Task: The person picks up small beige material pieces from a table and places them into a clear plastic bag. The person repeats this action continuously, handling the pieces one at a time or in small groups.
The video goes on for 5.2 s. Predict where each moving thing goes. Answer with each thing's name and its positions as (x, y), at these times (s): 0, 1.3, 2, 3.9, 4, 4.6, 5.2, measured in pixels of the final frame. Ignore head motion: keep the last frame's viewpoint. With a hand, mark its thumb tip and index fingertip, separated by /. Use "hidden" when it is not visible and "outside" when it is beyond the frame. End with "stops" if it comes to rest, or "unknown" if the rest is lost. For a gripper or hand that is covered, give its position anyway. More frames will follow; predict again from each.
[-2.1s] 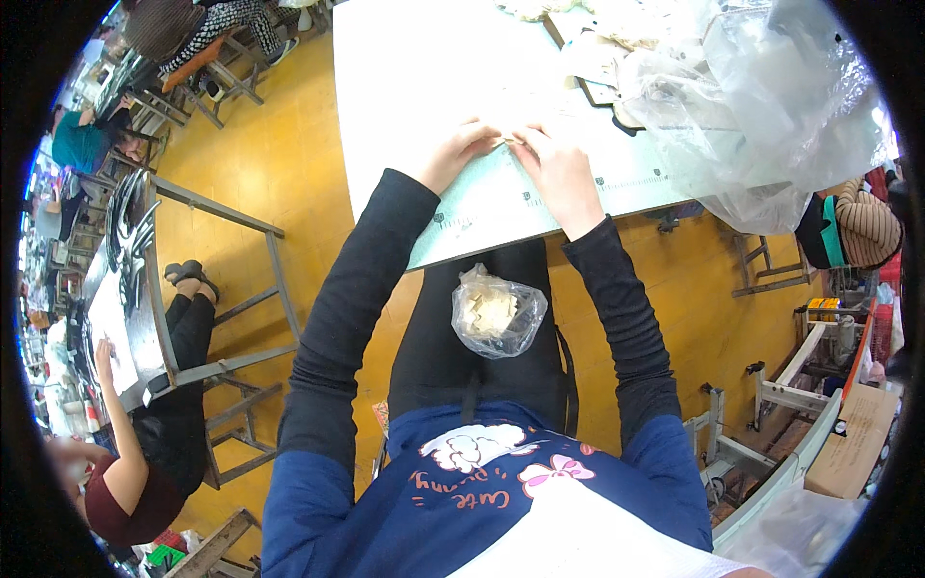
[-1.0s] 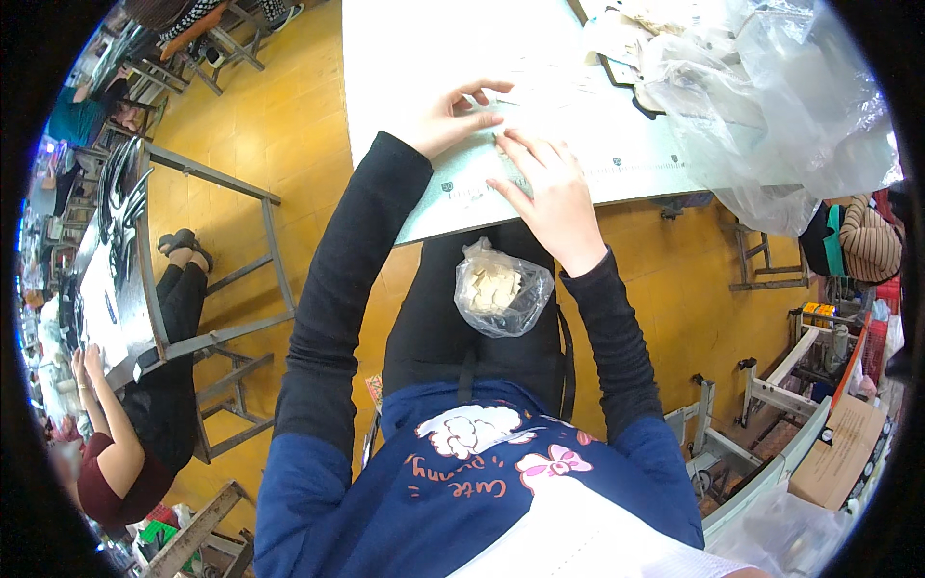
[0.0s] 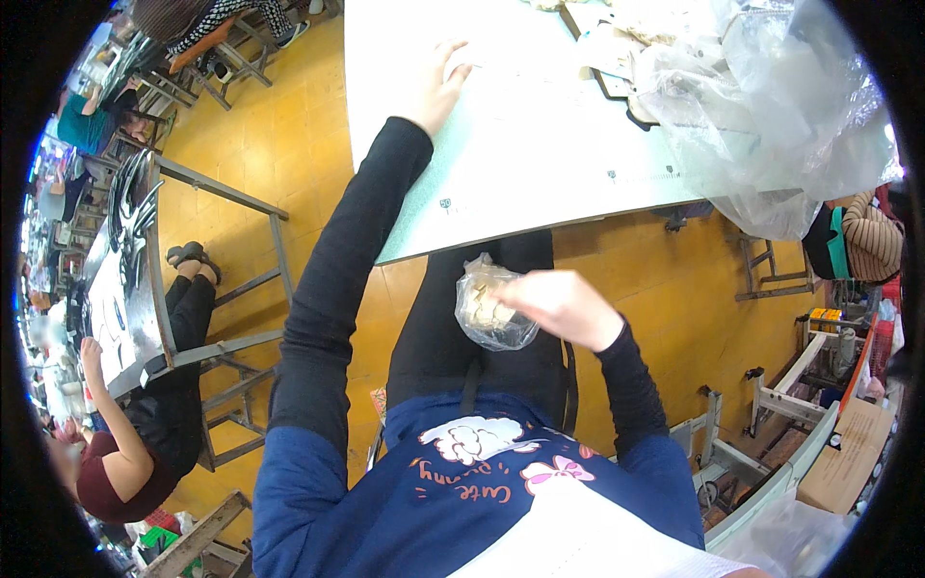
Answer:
small stack of beige pieces: hidden (508, 78) (508, 131) (504, 143) (503, 144) (503, 129) hidden
left hand: (468, 65)/(469, 49) (511, 68)/(504, 67) (501, 126)/(508, 124) (501, 147)/(509, 128) (501, 146)/(509, 129) (502, 137)/(510, 122) (482, 112)/(488, 93)
right hand: (516, 305)/(501, 294) (507, 315)/(504, 297) (519, 129)/(526, 112) (513, 168)/(517, 148) (515, 170)/(518, 150) (554, 242)/(546, 220) (506, 166)/(511, 152)

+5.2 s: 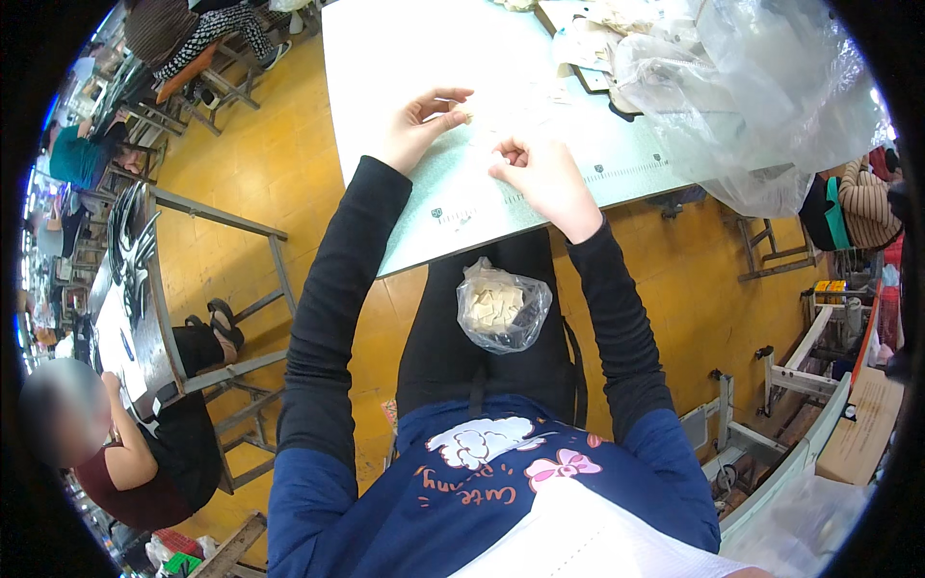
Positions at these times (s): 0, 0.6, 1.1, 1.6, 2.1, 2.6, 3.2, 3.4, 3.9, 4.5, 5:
small beige piece: (499, 156) (497, 172) (509, 294) hidden hidden hidden hidden hidden hidden hidden hidden
small beige piece: hidden hidden (498, 138) (490, 143) (493, 153) (521, 209) hidden hidden hidden hidden hidden
small beige piece: hidden hidden hidden hidden hidden hidden hidden (562, 78) (551, 103) (564, 124) (513, 286)
left hand: (466, 119)/(470, 99) (490, 184)/(494, 173) (486, 145)/(500, 115) (485, 153)/(501, 118) (490, 168)/(497, 147) (489, 155)/(494, 109) (535, 116)/(523, 78) (524, 131)/(521, 102) (520, 133)/(526, 108) (507, 119)/(496, 100) (515, 132)/(510, 107)
right hand: (493, 170)/(498, 156) (523, 217)/(521, 203) (524, 304)/(519, 292) (495, 157)/(511, 137) (488, 170)/(505, 154) (518, 211)/(514, 198) (574, 79)/(572, 66) (569, 76)/(567, 68) (547, 93)/(551, 89) (576, 126)/(576, 115) (522, 285)/(518, 273)

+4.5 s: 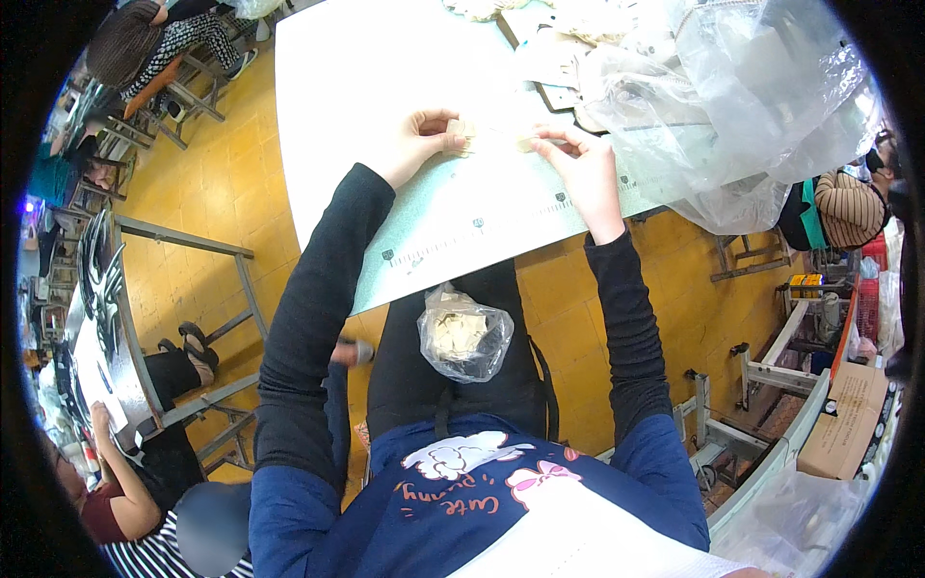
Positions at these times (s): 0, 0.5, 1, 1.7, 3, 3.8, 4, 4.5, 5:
small stack of beige pieces: (460, 137) (467, 144) (476, 172) (494, 214) hidden hidden hidden hidden hidden
small beige piece: (526, 143) (474, 318) hidden hidden hidden hidden hidden hidden hidden
left hand: (465, 140)/(455, 118) (473, 155)/(469, 127) (483, 172)/(495, 97) (491, 208)/(528, 123) (474, 257)/(470, 216) (452, 336)/(462, 320) (454, 340)/(464, 324) (497, 157)/(493, 119) (493, 278)/(496, 217)
right hand: (538, 145)/(539, 133) (482, 316)/(479, 304) (506, 196)/(507, 184) (502, 231)/(503, 220) (520, 266)/(513, 256) (533, 152)/(532, 131) (520, 144)/(516, 124) (484, 322)/(473, 306) (494, 126)/(492, 103)

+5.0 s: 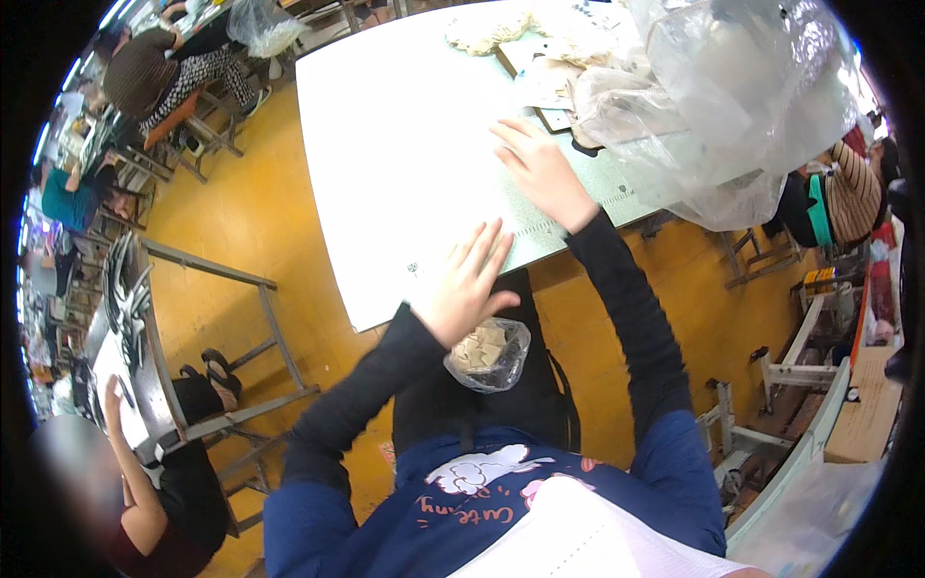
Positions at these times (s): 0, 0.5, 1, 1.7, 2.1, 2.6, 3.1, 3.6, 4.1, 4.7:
small beige piece: (502, 127) (504, 179) (506, 237) (497, 341) hidden hidden hidden hidden hidden hidden
small bunch of beige pieces: (549, 88) (549, 88) hidden hidden hidden (547, 96) (443, 93) (428, 100) stops
small beige piece: hidden hidden hidden hidden hidden hidden hidden (455, 103) (480, 98) (459, 107)
white and blue paper slip: (539, 88) (539, 88) (539, 88) (539, 88) (539, 88) (529, 91) (501, 88) stops
left hand: (509, 291)/(508, 233) (475, 357)/(495, 338) (466, 367)/(489, 349) (456, 369)/(454, 330) (497, 164)/(509, 145) (481, 120)/(492, 114) (427, 95)/(454, 88) (438, 105)/(440, 96) (428, 103)/(434, 97) (436, 103)/(448, 95)
right hand: (501, 151)/(498, 130) (491, 142)/(490, 122) (520, 269)/(509, 235) (519, 346)/(506, 337) (563, 112)/(562, 95) (541, 109)/(540, 92) (455, 99)/(457, 87) (456, 109)/(457, 101) (480, 89)/(476, 88) (464, 99)/(460, 101)

